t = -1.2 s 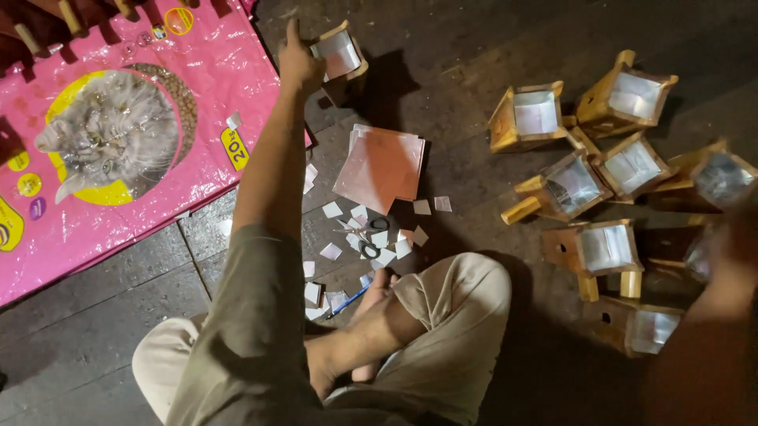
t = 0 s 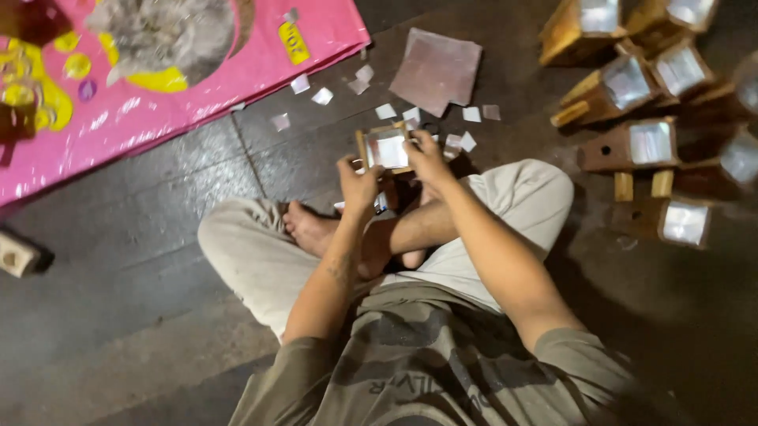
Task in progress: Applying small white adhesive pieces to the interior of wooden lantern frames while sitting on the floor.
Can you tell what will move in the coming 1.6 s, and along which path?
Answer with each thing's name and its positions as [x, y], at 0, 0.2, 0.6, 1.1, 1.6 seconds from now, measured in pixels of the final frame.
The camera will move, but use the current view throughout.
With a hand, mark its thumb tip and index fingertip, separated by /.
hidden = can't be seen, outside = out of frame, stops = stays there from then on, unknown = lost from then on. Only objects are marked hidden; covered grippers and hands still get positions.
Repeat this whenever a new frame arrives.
left hand: [376, 162]/[357, 158] [372, 165]/[357, 158] [362, 157]/[352, 149] stops
right hand: [401, 140]/[407, 131] [400, 142]/[406, 133] [394, 140]/[393, 139] [390, 154]/[404, 141] [408, 131]/[411, 130]

